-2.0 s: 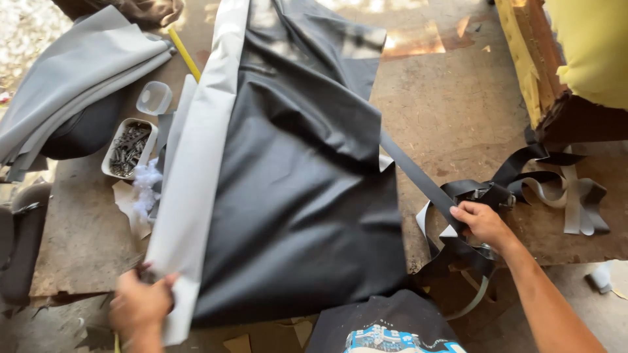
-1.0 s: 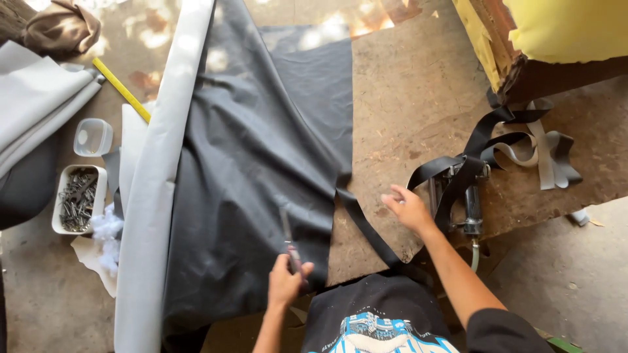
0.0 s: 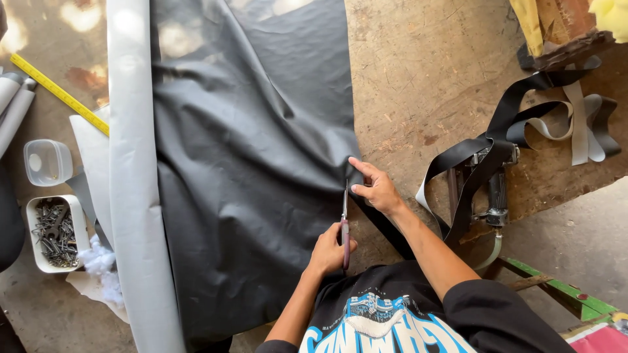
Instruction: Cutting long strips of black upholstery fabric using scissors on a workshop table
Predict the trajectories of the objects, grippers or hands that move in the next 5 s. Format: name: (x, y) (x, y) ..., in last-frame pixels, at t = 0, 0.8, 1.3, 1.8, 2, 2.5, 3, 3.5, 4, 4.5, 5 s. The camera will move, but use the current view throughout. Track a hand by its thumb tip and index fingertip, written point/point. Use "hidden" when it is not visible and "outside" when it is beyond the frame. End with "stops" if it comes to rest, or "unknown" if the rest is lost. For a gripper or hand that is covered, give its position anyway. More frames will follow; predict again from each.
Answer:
purple-handled scissors: (345, 224) (347, 204) (347, 179) (348, 163) (348, 153) (352, 134) (355, 114) (360, 90) (362, 71) (366, 53) (368, 38)
black upholstery fabric roll with grey backing: (245, 157) (246, 154) (246, 151) (246, 147) (239, 137) stops
long black fabric strip with grey backing: (388, 233) (388, 232) (384, 231) (376, 224) (367, 219) (372, 216) (376, 214) (383, 211) (388, 208) (389, 208) (394, 212)
left hand: (355, 244)/(350, 233) (353, 226)/(350, 222) (357, 201)/(353, 203) (359, 188)/(353, 190) (359, 178)/(353, 183) (358, 154)/(354, 159) (360, 133)/(355, 137) (366, 110)/(360, 114) (366, 94)/(363, 101) (368, 77)/(365, 81) (371, 63)/(368, 67)
right hand: (352, 189)/(352, 158) (354, 196)/(357, 159) (358, 204)/(356, 168) (365, 208)/(361, 173) (367, 211)/(362, 176) (372, 212)/(370, 176) (380, 213)/(377, 178) (391, 221)/(385, 183) (404, 227)/(395, 188) (414, 238)/(401, 198) (422, 252)/(411, 212)

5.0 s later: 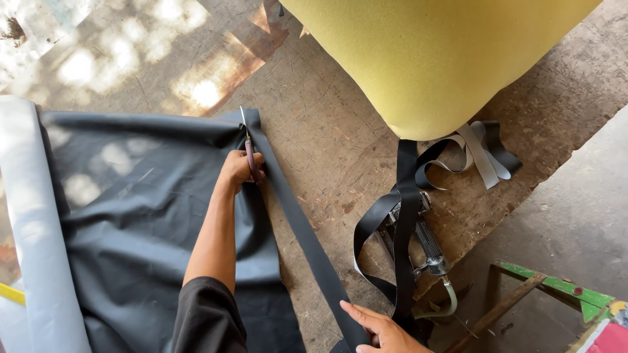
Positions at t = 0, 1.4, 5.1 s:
purple-handled scissors: (248, 144) outside outside
long black fabric strip with grey backing: (334, 294) (594, 180) hidden
left hand: (260, 164)/(258, 168) outside outside
right hand: (360, 346)/(341, 300) outside (160, 180)/(149, 155)

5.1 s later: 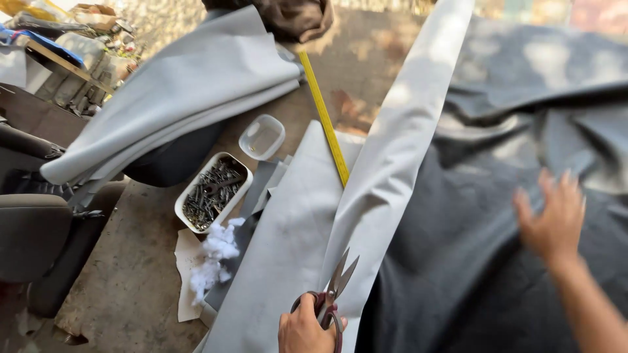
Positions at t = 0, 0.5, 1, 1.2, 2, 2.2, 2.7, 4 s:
purple-handled scissors: (331, 296) outside outside outside outside outside outside outside
black upholstery fabric roll with grey backing: (481, 196) (481, 196) (433, 235) (431, 241) (402, 294) (409, 320) (407, 312) (406, 297)

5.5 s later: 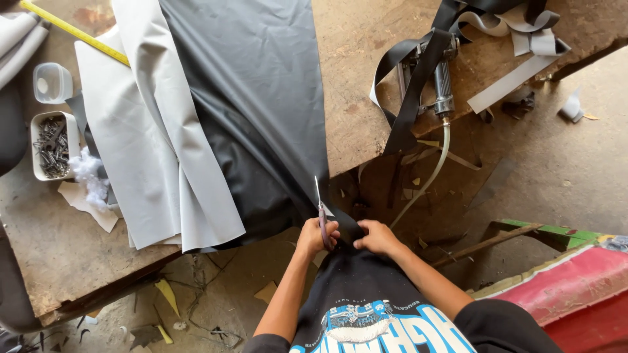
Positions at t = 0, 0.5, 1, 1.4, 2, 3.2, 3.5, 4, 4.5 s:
purple-handled scissors: (322, 213) (322, 208) (319, 201) (324, 193) (316, 185) (308, 129) (305, 114) (307, 90) (307, 51)
black upholstery fabric roll with grey backing: (240, 98) (239, 92) (241, 88) (245, 95) (243, 95) (233, 71) (235, 65) (229, 55) (229, 55)
long black fabric strip with grey backing: (345, 224) (336, 213) (334, 187) (342, 195) (338, 206) (336, 166) (338, 161) (350, 138) (368, 114)
left hand: (341, 224)/(340, 234) (339, 221)/(339, 225) (336, 218)/(338, 223) (341, 211)/(341, 213) (332, 202)/(329, 208) (327, 142)/(322, 157) (317, 129)/(319, 143) (318, 101)/(319, 113) (319, 65)/(319, 72)
right hand: (353, 243)/(356, 226) (320, 185)/(326, 182) (323, 171)/(329, 157) (326, 170)/(330, 167) (323, 182)/(328, 178) (341, 187)/(348, 184) (345, 185)/(352, 182) (370, 175)/(381, 167) (402, 161)/(415, 147)

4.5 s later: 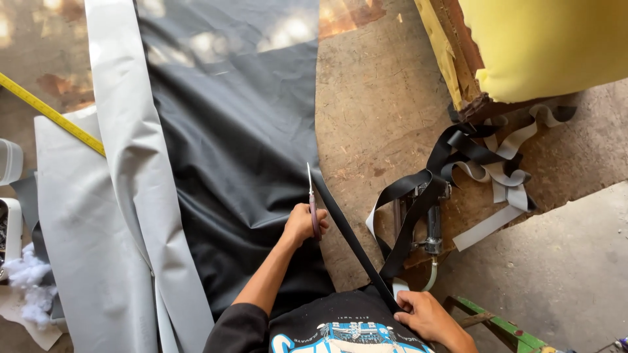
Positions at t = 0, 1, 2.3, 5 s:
purple-handled scissors: (312, 200) (305, 175) (300, 115) (297, 12)
black upholstery fabric roll with grey backing: (226, 157) (226, 122) (195, 106) (195, 106)
long black fabric strip with grey backing: (363, 257) (346, 216) (336, 190) hidden
left hand: (323, 217)/(323, 224) (320, 191)/(321, 198) (311, 127)/(308, 136) (306, 17)/(302, 19)
right hand: (395, 318)/(410, 312) (309, 151)/(311, 154) (321, 164)/(325, 172) unknown

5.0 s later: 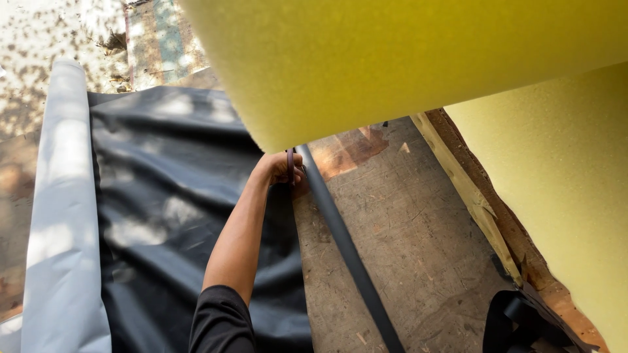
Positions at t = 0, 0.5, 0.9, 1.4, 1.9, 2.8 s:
purple-handled scissors: (290, 162) (287, 167) (293, 154) outside outside outside
left hand: (301, 168)/(297, 166) (296, 168)/(297, 161) (307, 168)/(303, 176) outside outside outside

